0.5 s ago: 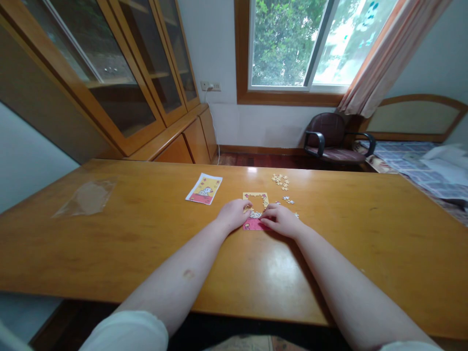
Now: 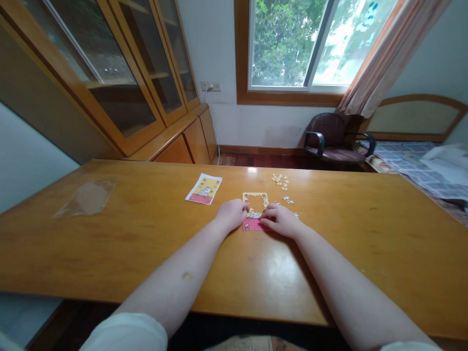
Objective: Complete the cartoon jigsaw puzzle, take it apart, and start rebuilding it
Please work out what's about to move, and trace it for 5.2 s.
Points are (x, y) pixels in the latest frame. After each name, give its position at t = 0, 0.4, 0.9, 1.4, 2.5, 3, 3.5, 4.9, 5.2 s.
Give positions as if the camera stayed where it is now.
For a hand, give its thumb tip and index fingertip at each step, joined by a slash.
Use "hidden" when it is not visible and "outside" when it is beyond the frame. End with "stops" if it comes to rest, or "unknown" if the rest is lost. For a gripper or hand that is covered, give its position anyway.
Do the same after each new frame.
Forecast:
left hand: (244, 210)/(248, 213) (245, 210)/(249, 212) (248, 211)/(252, 211) (254, 217)/(252, 211) (252, 216)/(251, 210) (252, 215)/(251, 210) (252, 214)/(251, 210) stops
right hand: (262, 221)/(260, 223) (262, 221)/(260, 222) (262, 221)/(260, 222) (277, 203)/(275, 205) (291, 198)/(287, 197) (287, 199)/(285, 198) (289, 201)/(287, 201) (287, 215)/(289, 198) (275, 209)/(276, 194)

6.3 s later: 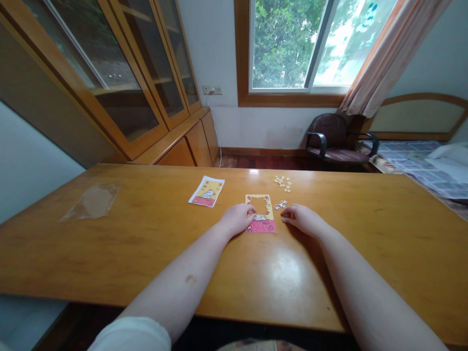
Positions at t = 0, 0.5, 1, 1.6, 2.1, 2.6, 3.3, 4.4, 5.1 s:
small white jigsaw piece: (283, 216) (272, 219) (266, 216) (266, 219) (265, 218) (263, 216) stops
left hand: (253, 216)/(255, 215) (257, 218)/(257, 216) (257, 222)/(259, 218) (258, 222)/(259, 218) (262, 226)/(264, 222) (261, 224)/(263, 218) stops
right hand: (284, 219)/(281, 218) (276, 218)/(276, 219) (270, 215)/(269, 212) (270, 220)/(271, 226) (271, 219)/(272, 223) (269, 220)/(266, 220) (269, 223)/(267, 219) (269, 220)/(266, 216) (268, 221)/(264, 214)

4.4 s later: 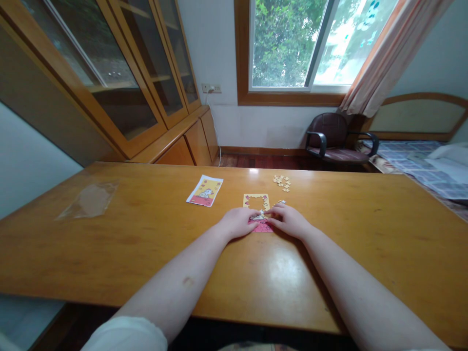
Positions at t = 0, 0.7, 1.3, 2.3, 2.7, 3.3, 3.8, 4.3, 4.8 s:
white patterned jigsaw piece: (280, 205) (280, 205) (280, 205) (280, 205) (280, 205) (281, 207) (280, 208) (281, 212) (274, 214)
left hand: (258, 224)/(262, 215) (258, 225)/(263, 217) (259, 222)/(260, 214) (255, 217)/(254, 217) (253, 216)/(253, 214) (252, 215)/(254, 213) (252, 214)/(254, 213) (250, 212)/(251, 211) (254, 216)/(254, 213)
right hand: (268, 220)/(265, 215) (267, 221)/(263, 214) (266, 222)/(262, 214) (292, 200)/(287, 196) (284, 205)/(283, 206) (287, 204)/(283, 203) (280, 208)/(279, 207) (284, 209)/(281, 211) (278, 213)/(278, 216)

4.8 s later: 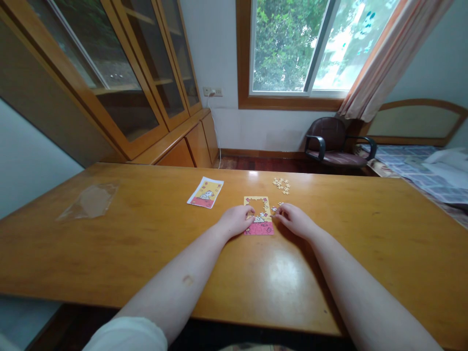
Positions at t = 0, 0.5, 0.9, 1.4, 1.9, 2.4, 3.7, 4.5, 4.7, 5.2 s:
white patterned jigsaw piece: (273, 216) (265, 218) (264, 220) (260, 217) (260, 216) (259, 216) hidden hidden hidden hidden
left hand: (254, 218)/(254, 215) (259, 226)/(264, 221) (259, 227)/(263, 224) (255, 221)/(258, 220) (254, 218)/(257, 218) (254, 220)/(259, 217) (252, 221)/(253, 211) (252, 219)/(249, 204) stops
right hand: (278, 216)/(278, 218) (269, 220)/(269, 220) (267, 227)/(265, 219) (267, 227)/(266, 219) (267, 226)/(266, 219) (267, 227)/(266, 219) (271, 231)/(270, 223) (279, 212)/(275, 210) (276, 211)/(276, 210) (279, 215)/(277, 215)

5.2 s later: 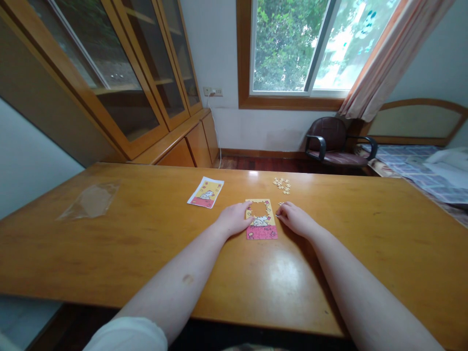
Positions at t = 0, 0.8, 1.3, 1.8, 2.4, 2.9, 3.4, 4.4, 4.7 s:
small white jigsaw piece: (277, 215) (270, 220) (271, 222) (266, 220) (264, 218) (262, 217) stops
left hand: (253, 218)/(252, 205) (255, 224)/(254, 214) (255, 223)/(256, 214) (255, 223)/(256, 214) (257, 224)/(260, 219) (259, 226)/(263, 221) (259, 225)/(262, 220) (255, 221)/(258, 216) (255, 221)/(259, 216)
right hand: (280, 215)/(278, 215) (274, 220)/(273, 221) (272, 222)/(274, 225) (270, 225)/(265, 223) (268, 226)/(265, 224) (267, 227)/(263, 221) (268, 226)/(264, 219) (266, 229)/(262, 217) (266, 230)/(262, 217)

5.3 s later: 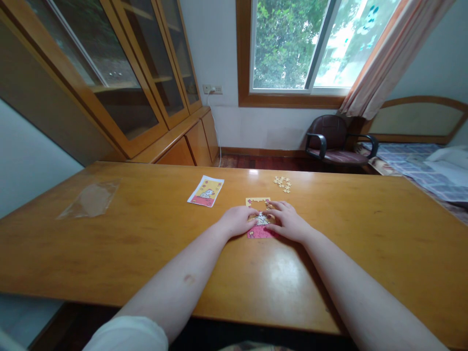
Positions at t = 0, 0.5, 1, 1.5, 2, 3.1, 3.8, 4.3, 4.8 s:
white and yellow jigsaw piece: (283, 202) (283, 202) (283, 207) (281, 209) (277, 213) (268, 216) (265, 214) stops
right hand: (266, 227)/(263, 214) (291, 203)/(287, 200) (284, 207)/(285, 209) (287, 210)/(280, 208) (280, 212)/(283, 214) (270, 221)/(268, 222) (269, 221)/(267, 218) (269, 222)/(264, 215) (270, 218)/(267, 215)

